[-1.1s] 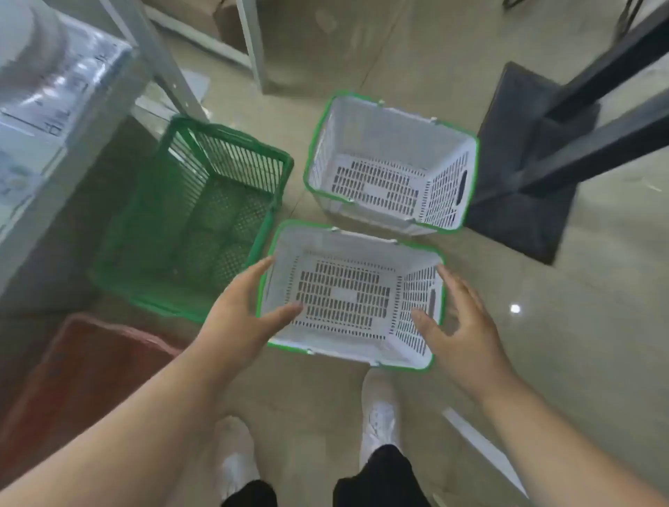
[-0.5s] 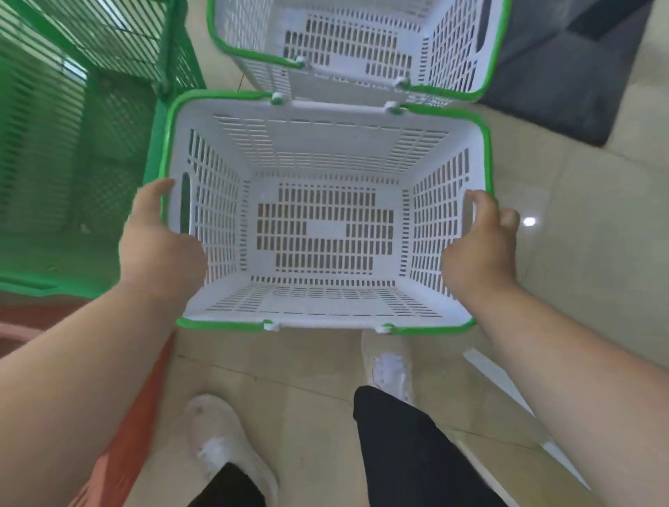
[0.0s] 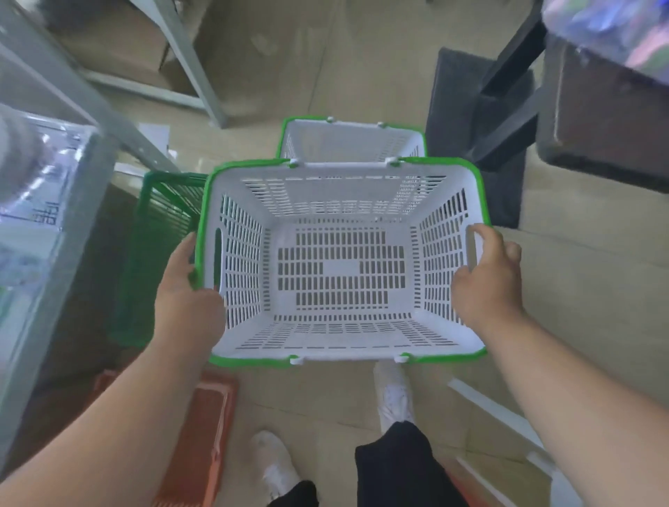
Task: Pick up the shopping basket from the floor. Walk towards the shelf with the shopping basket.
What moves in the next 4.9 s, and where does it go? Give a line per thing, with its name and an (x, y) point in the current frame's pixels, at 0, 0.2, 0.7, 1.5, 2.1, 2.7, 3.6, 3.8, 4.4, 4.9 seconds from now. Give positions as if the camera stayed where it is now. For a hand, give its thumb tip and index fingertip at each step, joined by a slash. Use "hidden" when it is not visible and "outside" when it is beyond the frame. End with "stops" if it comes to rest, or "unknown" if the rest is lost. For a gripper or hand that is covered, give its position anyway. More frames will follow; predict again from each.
white shopping basket with green rim: (341, 261) (346, 210) (357, 136) (358, 226) (331, 219) (139, 227) (205, 278) (211, 278) (207, 276) (95, 370)
green shopping basket: (159, 251) (159, 251) (159, 251) (159, 251) (159, 251) hidden hidden hidden hidden (180, 332)
left hand: (206, 304)/(207, 233) (204, 237)/(202, 170) (252, 153)/(260, 107) (296, 243)/(279, 203) unknown
right hand: (474, 272)/(473, 228) (480, 233)/(484, 189) (460, 159)/(459, 126) (428, 240)/(430, 230) (427, 205)/(415, 192) (234, 135)/(220, 125) (241, 202)/(230, 197) (244, 207)/(229, 186) (246, 193)/(241, 190) (147, 229)/(130, 227)

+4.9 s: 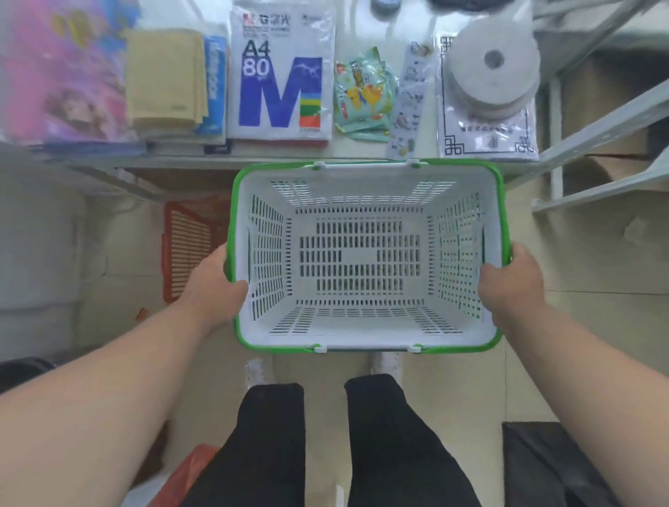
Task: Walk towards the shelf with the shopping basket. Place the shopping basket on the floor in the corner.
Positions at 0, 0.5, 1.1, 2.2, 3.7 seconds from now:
white shopping basket with green rim: (366, 255) (217, 245) (234, 256) (114, 297) (4, 282)
green shopping basket: (366, 261) (265, 251) hidden hidden hidden
left hand: (241, 286)/(250, 252) (99, 280)/(108, 250) (153, 280)/(151, 266) (56, 393)/(47, 374) outside
right hand: (489, 268)/(486, 251) (330, 244)/(337, 223) (318, 253)/(320, 247) (185, 225)/(166, 221) (3, 221)/outside

